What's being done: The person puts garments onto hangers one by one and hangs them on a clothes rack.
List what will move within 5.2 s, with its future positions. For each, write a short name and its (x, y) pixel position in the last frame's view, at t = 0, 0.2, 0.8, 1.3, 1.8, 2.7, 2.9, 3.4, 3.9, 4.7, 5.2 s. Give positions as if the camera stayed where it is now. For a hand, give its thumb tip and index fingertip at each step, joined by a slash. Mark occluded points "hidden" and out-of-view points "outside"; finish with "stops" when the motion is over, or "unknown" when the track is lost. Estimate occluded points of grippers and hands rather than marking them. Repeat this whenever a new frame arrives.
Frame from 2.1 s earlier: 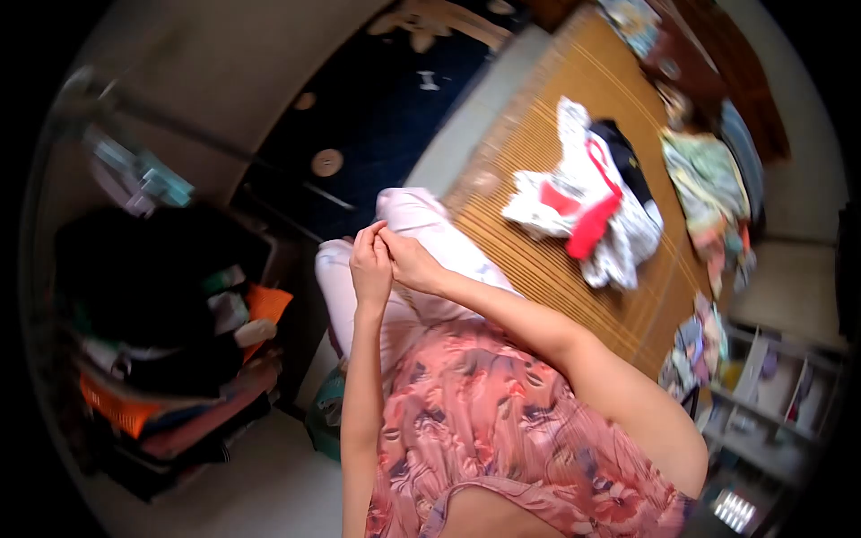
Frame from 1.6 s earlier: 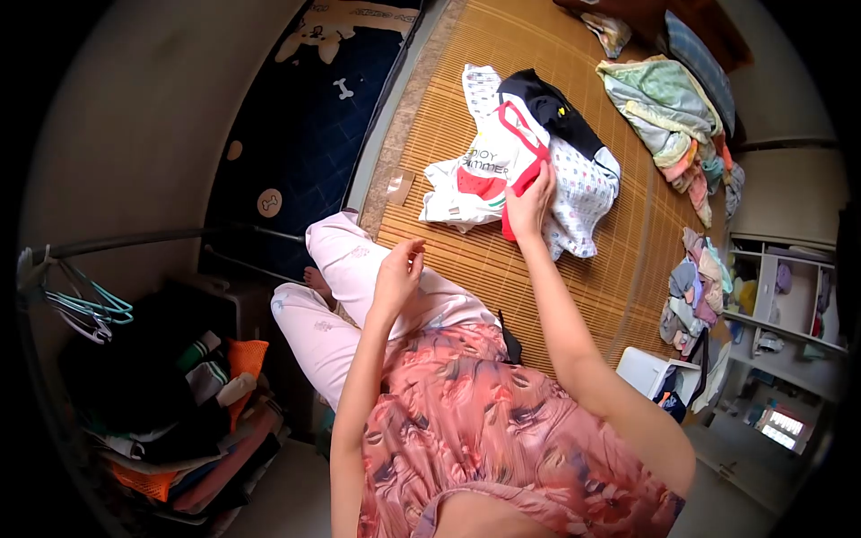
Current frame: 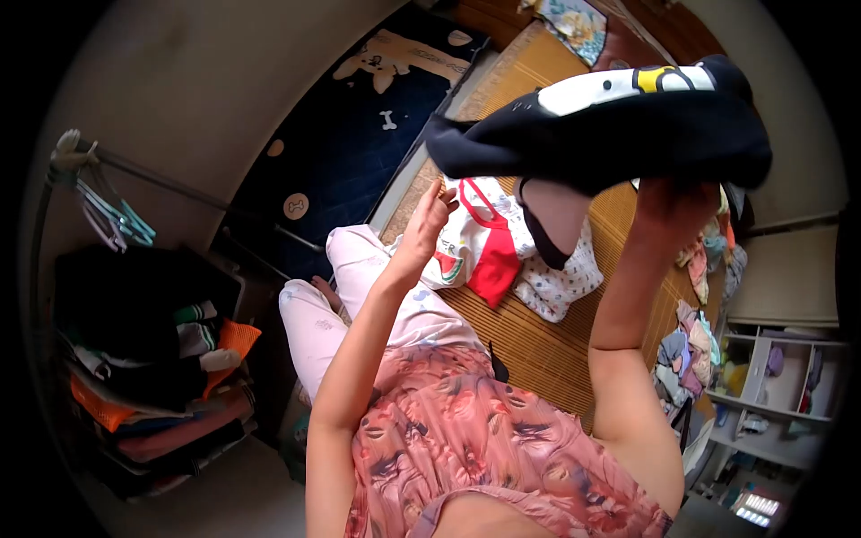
black sweatshirt with white sleeves: (605, 132) (483, 223) (314, 324) (234, 338) (259, 388) (336, 341) (334, 347) (344, 332) (336, 351) (313, 350) (313, 350)
bunch of teal hangers: (118, 213) (118, 213) (118, 213) (118, 213) (118, 213) (118, 213) (118, 213) (118, 213) (118, 213) (91, 198) (99, 199)
pale pink hanger: (100, 218) (100, 218) (100, 218) (100, 218) (100, 218) (100, 218) (100, 218) (100, 218) (100, 218) (100, 218) (80, 204)
left hand: (435, 203)/(443, 180) (336, 183)/(347, 162) (283, 370)/(284, 354) (179, 359)/(177, 350) (209, 418)/(214, 418) (314, 423)/(321, 410) (306, 397)/(296, 381) (314, 345)/(284, 331) (306, 377)/(284, 359) (120, 216)/(108, 202) (107, 202)/(94, 203)
right hand: (715, 160)/(702, 112) (508, 247)/(511, 188) (306, 277)/(276, 252) (296, 154)/(291, 148) (415, 180)/(420, 194) (425, 319)/(404, 318) (399, 299)/(384, 290) (405, 300)/(397, 278) (408, 344)/(389, 329) (112, 204)/(119, 198) (98, 188)/(108, 187)

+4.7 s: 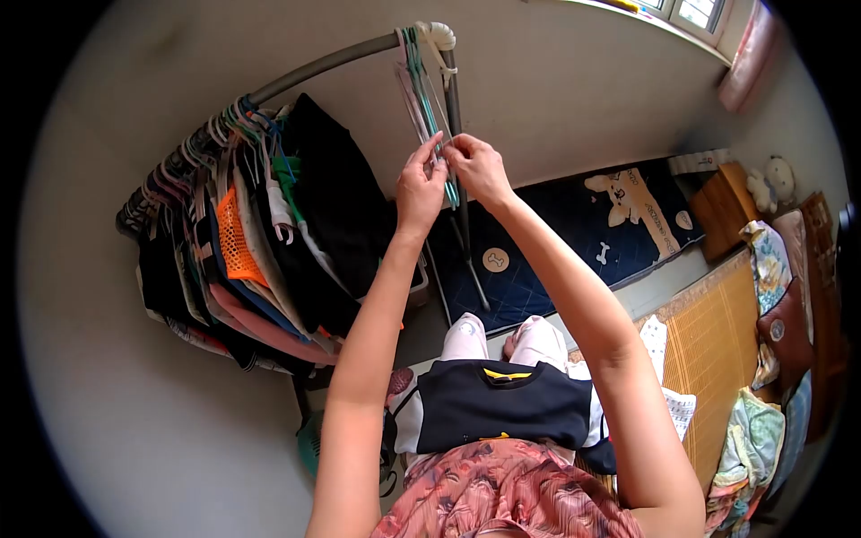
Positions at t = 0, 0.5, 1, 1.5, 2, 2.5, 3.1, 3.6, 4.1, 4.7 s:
silver wire hanger: (439, 108) (437, 96) (438, 88) (441, 92) (437, 95) (440, 90) (454, 108) (513, 175) (573, 204) (570, 310)
bunch of teal hangers: (428, 114) (431, 122) (428, 122) (416, 131) (429, 132) (425, 127) (426, 131) (412, 138) (464, 133) hidden
pale pink hanger: (414, 108) (408, 102) (401, 89) (383, 113) (378, 109) (378, 109) (378, 109) (374, 106) (441, 138) hidden
left hand: (444, 160)/(439, 136) (440, 136)/(418, 118) (421, 102)/(427, 100) (409, 114)/(407, 113) (432, 104)/(424, 100) (415, 94)/(427, 93) (416, 96)/(404, 85) (390, 127)/(376, 113) (446, 114)/(443, 107) (461, 364)/(457, 352)
right hand: (447, 145)/(448, 144) (459, 123)/(461, 131) (467, 118)/(467, 123) (474, 121)/(475, 120) (474, 125)/(472, 116) (477, 121)/(478, 117) (507, 154)/(504, 138) (558, 250)/(557, 231) (600, 290)/(603, 270) (579, 348)/(569, 335)

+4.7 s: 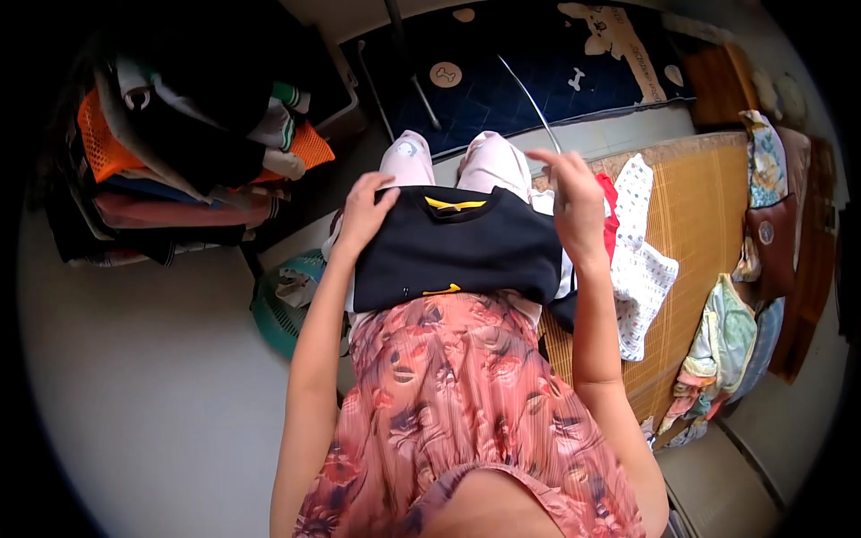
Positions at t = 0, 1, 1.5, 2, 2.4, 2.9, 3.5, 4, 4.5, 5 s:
black sweatshirt with white sleeves: (455, 249) (461, 250) (469, 251) (475, 244) (443, 232) (425, 249) (476, 231) (517, 252) (486, 248) (487, 244)
silver wire hanger: (538, 118) (551, 272) (538, 240) (513, 251) (484, 266) (487, 227) (494, 251) (477, 220) (466, 203) (454, 195)
left hand: (394, 193)/(389, 178) (391, 250)/(384, 239) (416, 252)/(417, 237) (410, 266)/(417, 248) (453, 271)/(454, 242) (336, 280)/(327, 253) (413, 261)/(412, 244) (404, 240)/(400, 233) (385, 233)/(382, 227) (366, 222)/(367, 201)
right hand: (552, 174)/(536, 152) (556, 265)/(551, 256) (599, 270)/(598, 257) (569, 255)/(567, 244) (466, 261)/(464, 236) (513, 226)/(500, 220) (466, 256)/(459, 241) (561, 210)/(556, 195) (520, 220)/(519, 210) (570, 183)/(556, 191)

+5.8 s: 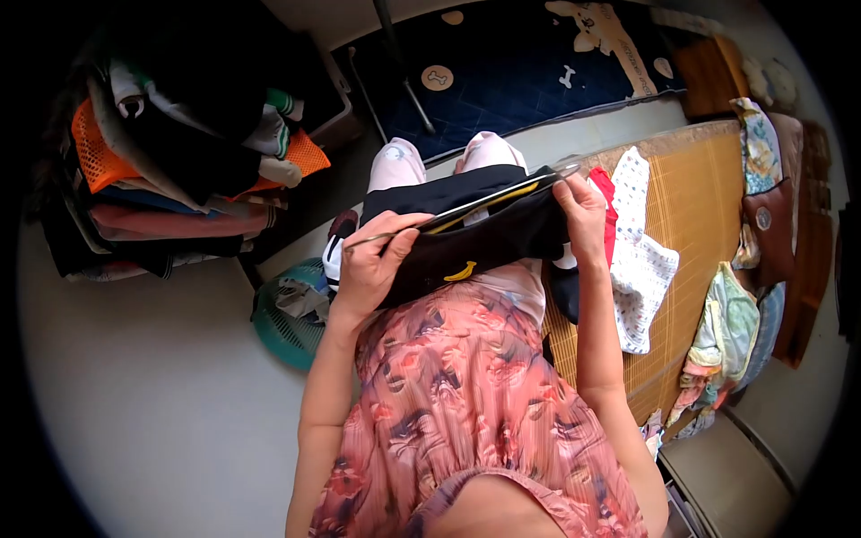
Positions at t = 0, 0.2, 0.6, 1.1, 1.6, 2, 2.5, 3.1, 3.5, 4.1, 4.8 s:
black sweatshirt with white sleeves: (464, 239) (469, 238) (463, 234) (459, 238) (457, 152) (388, 56) (438, 122) (410, 86) (417, 98) (427, 101) (427, 95)
silver wire hanger: (464, 208) (465, 208) (460, 220) (447, 211) (399, 119) outside (410, 56) outside (436, 21) (434, 24) (482, 13)
left hand: (415, 228)/(423, 217) (389, 225)/(398, 221) (401, 243)/(404, 238) (387, 227)/(395, 224) (402, 138)/(403, 126) (279, 24)/(294, 18) (397, 76)/(399, 68) (252, 76)/(259, 66) (273, 76)/(282, 70) (298, 68)/(304, 57) (284, 91)/(286, 70)
right hand: (554, 181)/(551, 191) (574, 176)/(560, 189) (576, 167)/(560, 176) (557, 184)/(548, 169) (517, 57)/(501, 31) (568, 17)/outside (465, 58)/(461, 39) (561, 30)/(558, 22) (547, 54)/(545, 40) (536, 65)/(531, 52) (562, 63)/(555, 44)

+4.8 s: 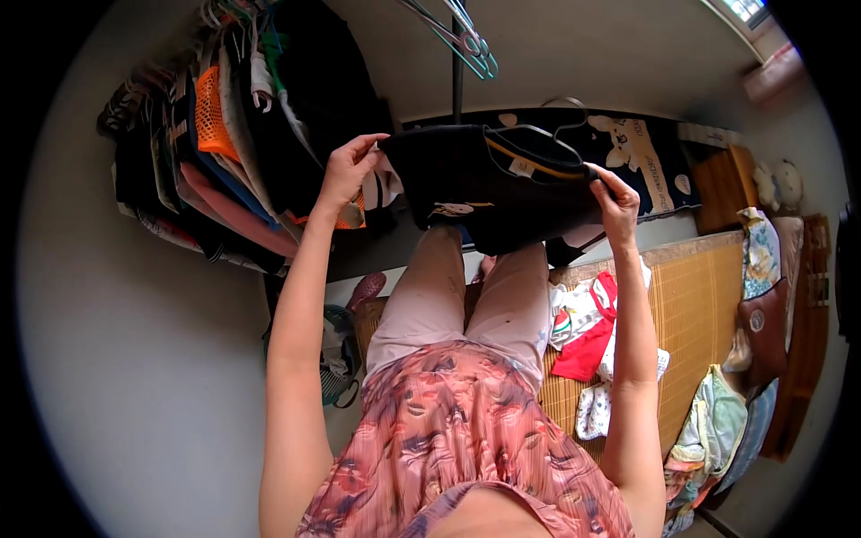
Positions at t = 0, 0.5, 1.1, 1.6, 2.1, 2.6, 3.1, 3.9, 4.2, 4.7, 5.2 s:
black sweatshirt with white sleeves: (484, 188) (490, 201) (482, 200) (485, 185) (414, 107) (372, 46) (330, 49) (345, 117) stops
white baby garment with cat print: (597, 403) (597, 403) (597, 403) (597, 403) (597, 403) (597, 403) (597, 403) (597, 403) (597, 403) (663, 365) (690, 377)
silver wire hanger: (538, 134) (511, 150) (493, 138) (448, 115) (370, 18) outside outside hidden hidden hidden hidden
left hand: (381, 151)/(387, 134) (424, 159)/(429, 139) (463, 136)/(476, 131) (424, 96)/(431, 77) (386, 80)/(380, 72) (330, 33)/(338, 25) (319, 59)/(293, 48) (479, 250)/(480, 235) (537, 312)/(543, 294) (547, 333)/(554, 322) (605, 368)/(628, 332)
right hand: (587, 180)/(584, 164) (572, 189)/(567, 179) (575, 191)/(572, 166) (525, 203)/(531, 202) (418, 86)/(425, 88) (353, 33)/(367, 30) (301, 81)/(296, 42) (465, 253)/(464, 247) (554, 317)/(560, 305) (622, 363)/(620, 364) (705, 395)/(708, 383)

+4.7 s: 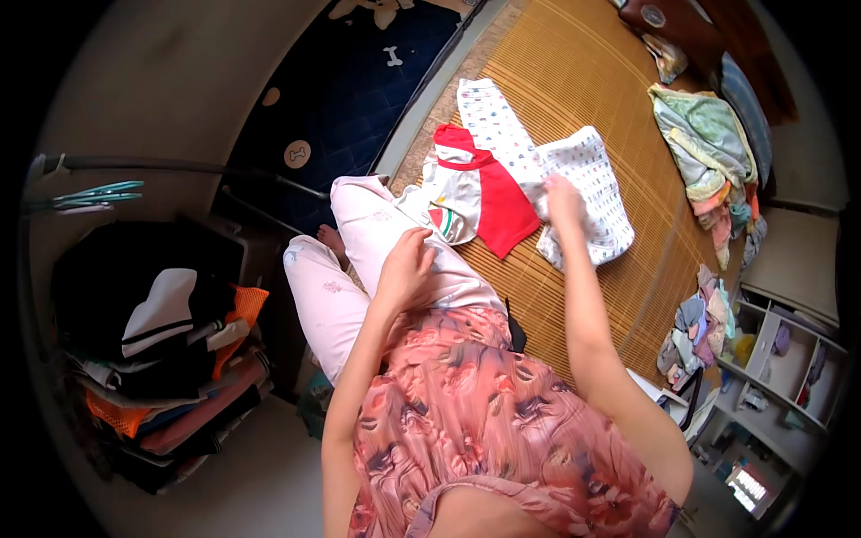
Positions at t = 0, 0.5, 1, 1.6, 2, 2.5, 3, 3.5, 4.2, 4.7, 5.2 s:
white baby garment with cat print: (565, 182) (607, 181) (591, 303) (281, 298) (186, 499) (302, 298) (291, 332) (316, 326) (308, 327) stops
bunch of teal hangers: (101, 194) (101, 194) (101, 194) (101, 194) (101, 194) (101, 194) (101, 194) (101, 194) (101, 194) (63, 212) (43, 275)
pale pink hanger: (85, 208) (85, 208) (85, 208) (85, 208) (85, 208) (85, 208) (85, 208) (85, 208) (85, 208) (67, 194) (66, 241)
left hand: (431, 251)/(428, 232) (506, 238)/(491, 182) (483, 226)/(484, 186) (273, 258)/(238, 266) (213, 392)/(200, 391) (352, 337)/(328, 320) (311, 391)/(317, 369) (358, 354)/(358, 353) (178, 270)/(165, 252) (103, 233)/(77, 221) (110, 302)/(87, 291)
right hand: (548, 183)/(548, 183) (661, 160)/(652, 140) (515, 201)/(504, 189) (511, 195)/(501, 174) (509, 246)/(481, 219) (402, 294)/(390, 267) (418, 265)/(391, 266) (394, 306)/(368, 304) (156, 230)/(137, 235) (82, 219)/(76, 206) (84, 265)/(79, 263)

